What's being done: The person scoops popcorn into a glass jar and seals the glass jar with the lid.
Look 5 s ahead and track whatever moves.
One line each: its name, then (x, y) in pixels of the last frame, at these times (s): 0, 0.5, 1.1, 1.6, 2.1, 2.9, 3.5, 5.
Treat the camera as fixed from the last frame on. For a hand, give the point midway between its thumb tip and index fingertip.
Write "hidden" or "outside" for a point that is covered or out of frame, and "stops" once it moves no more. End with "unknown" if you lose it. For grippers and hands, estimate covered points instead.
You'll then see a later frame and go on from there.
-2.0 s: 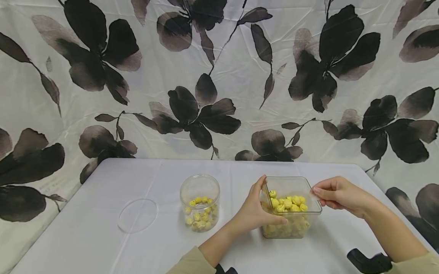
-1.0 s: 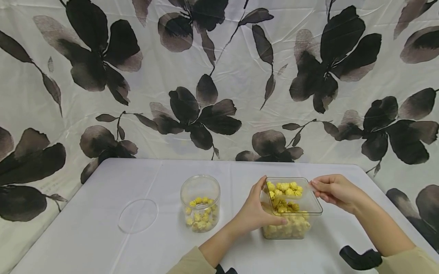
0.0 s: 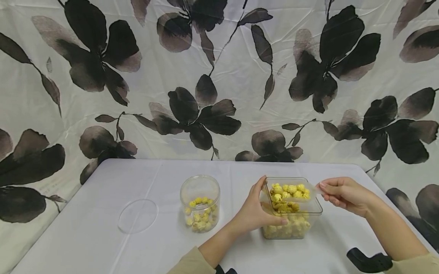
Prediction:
translucent plastic scoop: (295, 191) (297, 188) (298, 186) (298, 182) (297, 177) (290, 169) (279, 166) (218, 179)
left hand: (269, 194) (268, 194) (268, 194) (263, 192) (254, 183) (220, 173) (192, 175) (189, 195)
right hand: (310, 188) (313, 185) (315, 183) (314, 179) (314, 174) (306, 167) (294, 163) (231, 169)

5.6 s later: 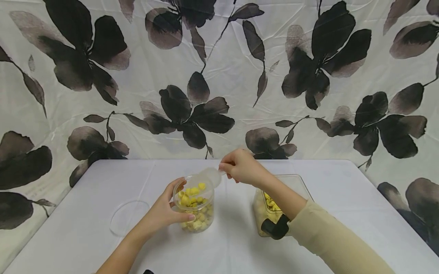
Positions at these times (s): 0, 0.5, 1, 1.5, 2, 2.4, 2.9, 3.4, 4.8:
translucent plastic scoop: (205, 182) (208, 181) (215, 177) (222, 174) (230, 170) (240, 166) (258, 162) (278, 162) (296, 182)
left hand: (185, 195) (184, 195) (184, 194) (184, 194) (182, 194) (180, 192) (179, 187) (191, 181) (258, 193)
right hand: (214, 170) (218, 170) (231, 167) (238, 165) (244, 163) (255, 160) (273, 158) (294, 159) (301, 170)

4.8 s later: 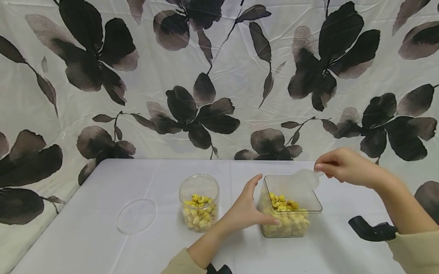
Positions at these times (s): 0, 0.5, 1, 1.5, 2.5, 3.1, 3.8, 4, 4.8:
translucent plastic scoop: (302, 183) (296, 191) (294, 194) stops
right hand: (308, 172) (292, 183) (291, 187) (286, 192) (290, 185) stops

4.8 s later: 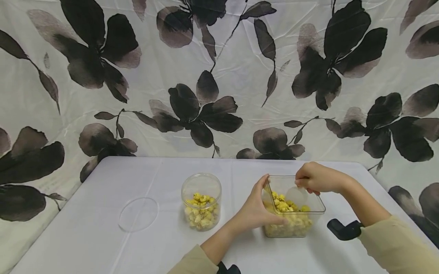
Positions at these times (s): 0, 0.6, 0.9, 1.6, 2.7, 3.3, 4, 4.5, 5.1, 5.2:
right hand: (293, 185) (295, 186) (293, 186) (295, 187) (293, 185) (293, 186) (300, 191) (301, 188) stops

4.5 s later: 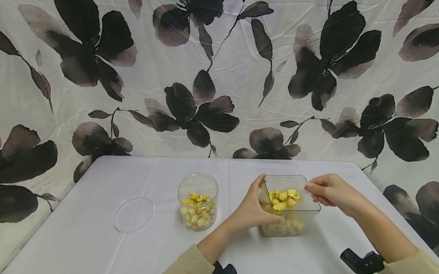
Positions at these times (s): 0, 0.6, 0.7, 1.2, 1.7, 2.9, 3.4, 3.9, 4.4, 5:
translucent plastic scoop: (289, 198) (290, 194) (291, 196) (289, 191) (287, 185) (293, 192) (290, 187) (289, 185) (293, 188) (296, 186)
right hand: (297, 188) (297, 185) (299, 186) (299, 184) (298, 180) (307, 186) (302, 182) (302, 180) (309, 184) (312, 183)

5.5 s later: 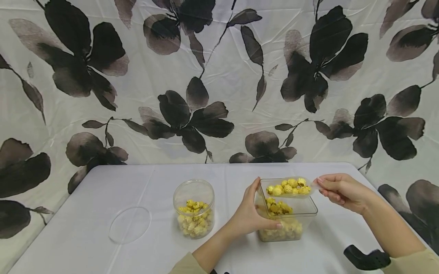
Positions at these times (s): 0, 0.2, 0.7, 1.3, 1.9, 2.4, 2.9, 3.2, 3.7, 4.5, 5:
translucent plastic scoop: (292, 187) (293, 187) (292, 183) (289, 177) (280, 172) (272, 169) (259, 168) (247, 169) (227, 176) (211, 182) (209, 182)
left hand: (263, 196) (263, 196) (258, 193) (249, 186) (221, 179) (190, 181) (177, 186) (178, 192) (183, 198) stops
right hand: (308, 183) (308, 183) (307, 179) (304, 173) (295, 167) (287, 164) (272, 161) (261, 162) (241, 167) (222, 168) (219, 167)

